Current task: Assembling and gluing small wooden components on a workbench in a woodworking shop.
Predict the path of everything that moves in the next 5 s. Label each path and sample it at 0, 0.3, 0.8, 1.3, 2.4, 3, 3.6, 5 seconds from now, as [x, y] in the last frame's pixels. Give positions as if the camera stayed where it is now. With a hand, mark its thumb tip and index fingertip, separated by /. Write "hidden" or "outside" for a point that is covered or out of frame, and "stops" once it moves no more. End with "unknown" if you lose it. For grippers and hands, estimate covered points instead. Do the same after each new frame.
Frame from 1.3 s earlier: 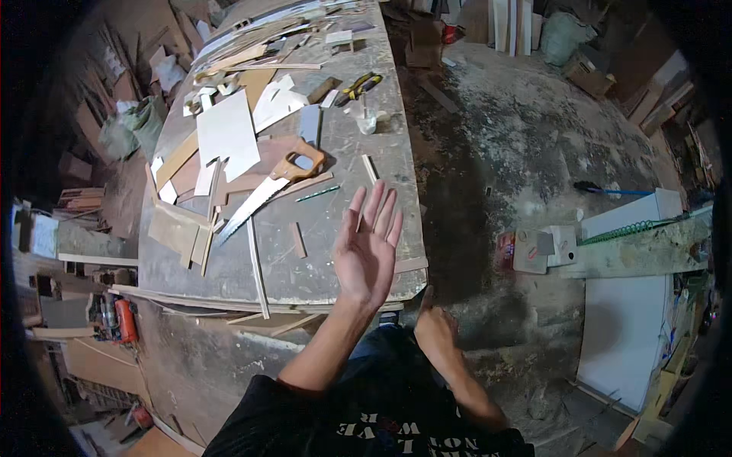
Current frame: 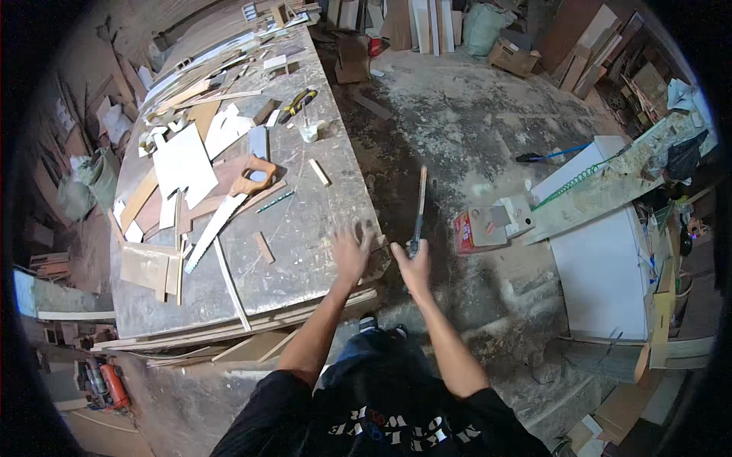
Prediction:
narrow hand saw with dark handle: [420, 213] [404, 212] [407, 214] [404, 214] [408, 210] [396, 219] [394, 252] [393, 262]
left hand: [366, 234]/[350, 222] [370, 248]/[367, 239] [370, 247]/[366, 244] [355, 238]/[354, 229] [364, 259]/[360, 250] [375, 233]/[364, 211] [370, 233]/[360, 209] [367, 231]/[354, 208]
right hand: [396, 244]/[410, 243] [380, 243]/[395, 243] [382, 246]/[402, 235] [389, 244]/[397, 243] [384, 249]/[400, 244] [400, 255]/[408, 249] [405, 291]/[404, 260] [394, 283]/[399, 279]

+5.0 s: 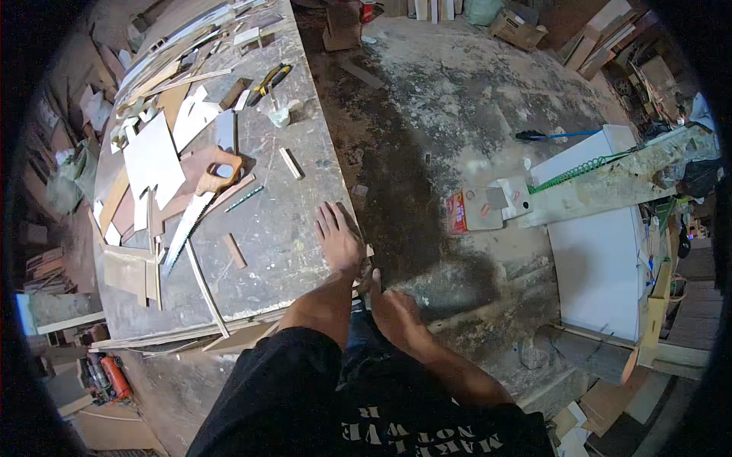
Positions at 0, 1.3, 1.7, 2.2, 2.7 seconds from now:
narrow hand saw with dark handle: [374, 265] [366, 243] [366, 243] [368, 243] [375, 262]
small flat wood strip: [367, 251] hidden hidden [361, 233] [366, 244]
left hand: [346, 228]/[331, 202] [344, 219]/[324, 203] stops
right hand: [375, 290]/[380, 283] [374, 278]/[376, 247] [370, 274]/[375, 260] [369, 280]/[375, 252] [376, 297]/[378, 260]

